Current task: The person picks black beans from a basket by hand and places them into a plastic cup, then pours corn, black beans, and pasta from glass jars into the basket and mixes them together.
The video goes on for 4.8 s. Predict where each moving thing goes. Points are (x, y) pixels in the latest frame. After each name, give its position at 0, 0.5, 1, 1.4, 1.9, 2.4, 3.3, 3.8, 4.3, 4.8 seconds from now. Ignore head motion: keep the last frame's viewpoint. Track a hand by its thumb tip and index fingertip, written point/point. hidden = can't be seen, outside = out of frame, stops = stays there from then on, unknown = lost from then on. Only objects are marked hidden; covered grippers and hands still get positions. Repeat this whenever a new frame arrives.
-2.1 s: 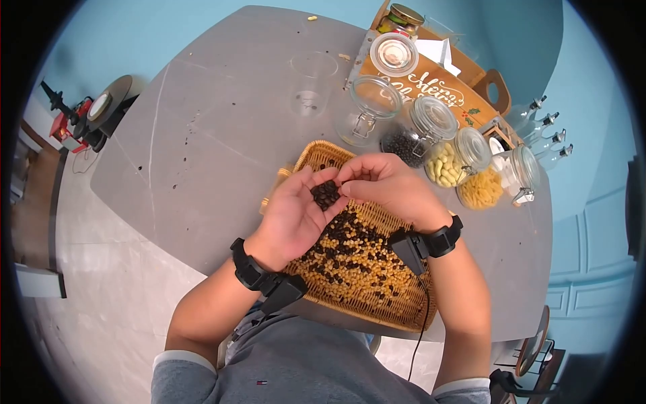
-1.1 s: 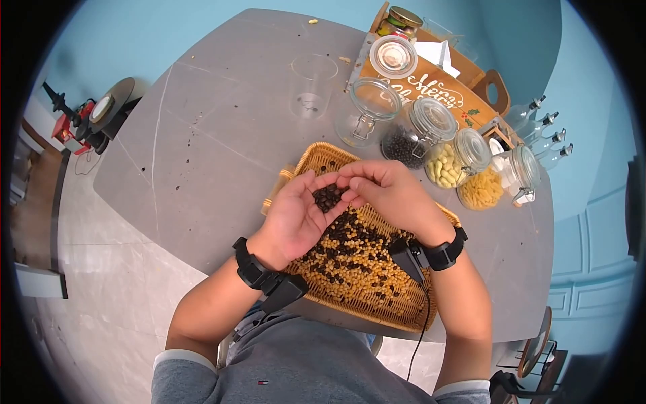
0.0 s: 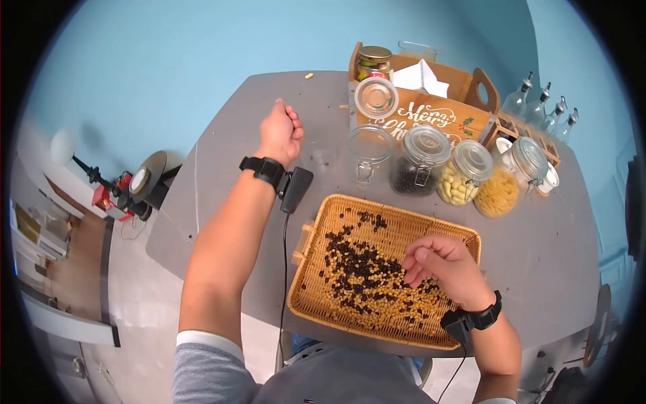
handful of black beans: (327, 195) (317, 153) (319, 161) stops
handful of black beans: hidden hidden hidden hidden hidden (344, 237) (349, 241) stops
left hand: (284, 102)/(291, 110) (301, 91)/(311, 104) (298, 80)/(314, 95) (301, 89)/(309, 94) (313, 131)/(322, 128) (342, 220)/(354, 219) (343, 223)/(359, 223) (338, 224)/(354, 224) (344, 226)/(361, 227) (339, 224)/(354, 225)
right hand: (418, 251)/(407, 254) (426, 254)/(415, 258) (426, 264)/(415, 266) (401, 250)/(398, 237) (384, 234)/(377, 228) (369, 229)/(361, 219) (369, 232)/(362, 230) (391, 244)/(387, 240) (391, 236)/(386, 230) (396, 256)/(392, 250)

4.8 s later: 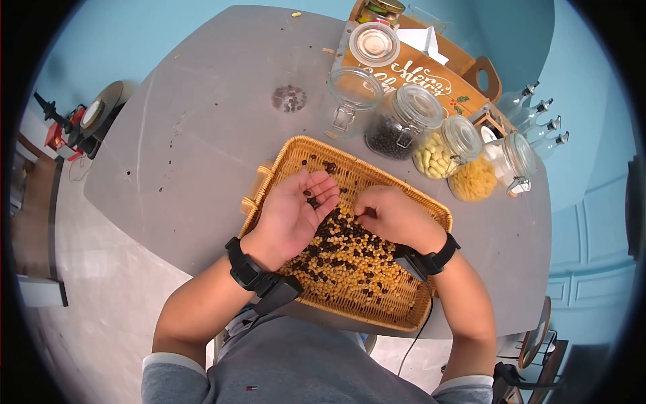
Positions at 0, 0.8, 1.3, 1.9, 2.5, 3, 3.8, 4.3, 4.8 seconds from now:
handful of black beans: (311, 199) (311, 201) (309, 200) (306, 200) (305, 201) (317, 206) (298, 198) (306, 205) (302, 204)
left hand: (305, 172)/(323, 176) (304, 172)/(323, 178) (301, 171)/(321, 178) (297, 171)/(318, 176) (298, 172)/(316, 177) (309, 175)/(328, 183) (285, 169)/(309, 172) (296, 175)/(315, 182) (292, 176)/(312, 181)
right hand: (364, 220)/(361, 213) (363, 218)/(356, 210) (351, 216)/(350, 211) (349, 190)/(343, 186) (355, 202)/(352, 199) (346, 192)/(344, 184) (366, 190)/(361, 183) (346, 191)/(342, 184) (348, 191)/(345, 170)

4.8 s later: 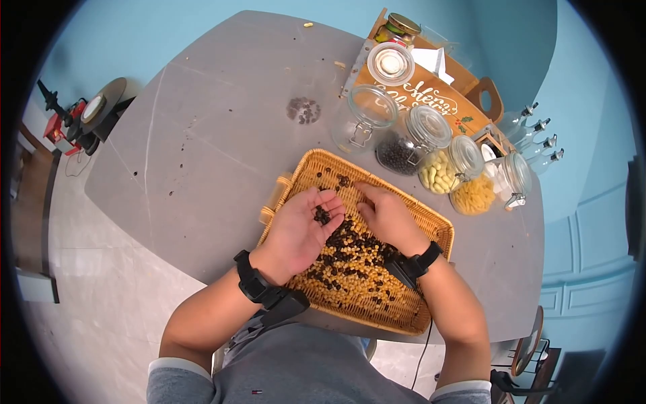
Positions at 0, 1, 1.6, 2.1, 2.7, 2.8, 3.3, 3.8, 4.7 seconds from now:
handful of black beans: (321, 215) (320, 218) (317, 216) (313, 213) (317, 214) (314, 214) (291, 224) (305, 240) (315, 242)
left hand: (313, 188)/(332, 194) (310, 189)/(330, 196) (307, 186)/(326, 194) (299, 187)/(321, 191) (307, 191)/(327, 195) (300, 190)/(322, 193) (275, 200)/(298, 201) (289, 215)/(312, 219) (298, 217)/(326, 221)
right hand: (362, 204)/(360, 184) (361, 209)/(361, 184) (353, 202)/(351, 181) (344, 198)/(339, 192) (348, 185)/(341, 175) (339, 187)/(330, 172) (346, 208)/(330, 193) (346, 206)/(339, 199) (363, 218)/(348, 208)

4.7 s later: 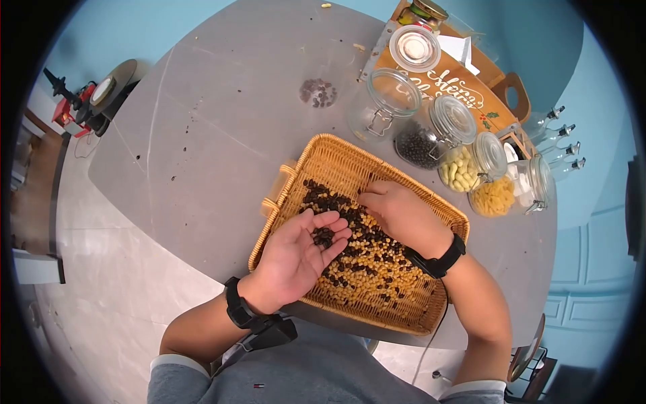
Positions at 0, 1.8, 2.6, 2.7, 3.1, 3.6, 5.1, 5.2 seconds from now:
handful of black beans: (323, 237) (328, 242) (329, 241) (328, 241) (327, 240) (312, 241) (290, 247) (290, 247)
left hand: (307, 209)/(337, 215) (317, 216)/(345, 224) (315, 213)/(344, 222) (315, 213)/(343, 221) (313, 212)/(343, 220) (295, 213)/(328, 220) (267, 221)/(306, 225) (268, 221)/(306, 224)
right hand: (377, 213)/(362, 201) (377, 191)/(376, 172) (371, 216)/(364, 204) (367, 219)/(362, 208) (375, 215)/(372, 209) (359, 227)/(354, 216) (342, 236)/(332, 214) (340, 233)/(331, 217)

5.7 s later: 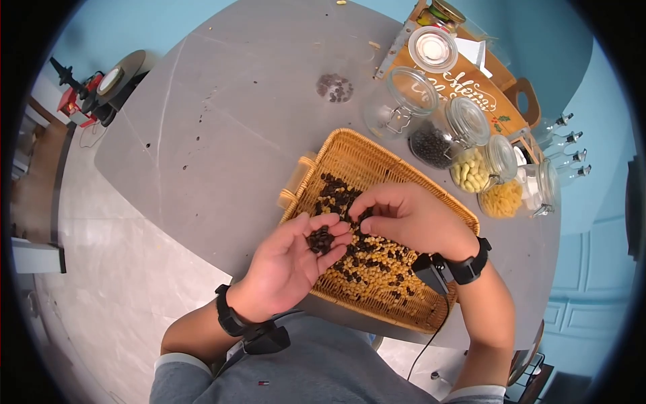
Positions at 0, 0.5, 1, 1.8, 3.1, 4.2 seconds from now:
handful of black beans: (320, 240) (311, 234) (311, 235) (317, 235) (322, 234) (386, 240)
left hand: (302, 213)/(336, 217) (288, 211)/(325, 212) (285, 208)/(323, 211) (295, 210)/(330, 212) (301, 207)/(337, 211) (401, 241)/(404, 206)
right hand: (367, 229)/(354, 215) (373, 212)/(362, 200) (353, 226)/(350, 216) (366, 221)/(359, 211) (368, 217)/(363, 211) (388, 204)/(367, 196)

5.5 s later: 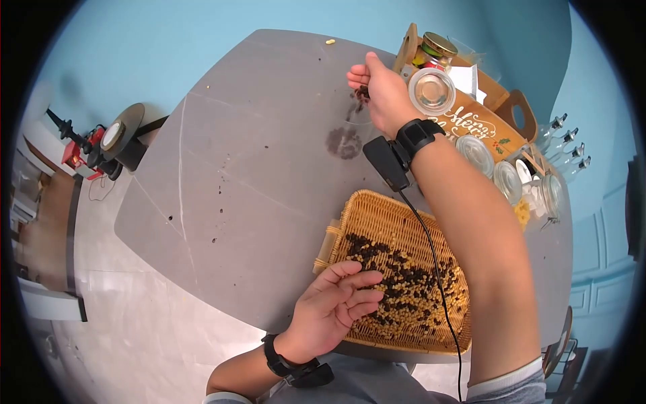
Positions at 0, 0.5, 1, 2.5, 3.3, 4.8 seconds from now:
left hand: (345, 288)/(356, 266) (330, 283)/(346, 279) (325, 286)/(340, 288) (337, 273)/(361, 268) (338, 272)/(367, 266) (330, 281)/(354, 275)
right hand: (371, 55)/(354, 70) (352, 86)/(343, 97) (361, 249)/(351, 244) (383, 252)/(379, 247) (379, 279)/(356, 276) (375, 261)/(366, 256)

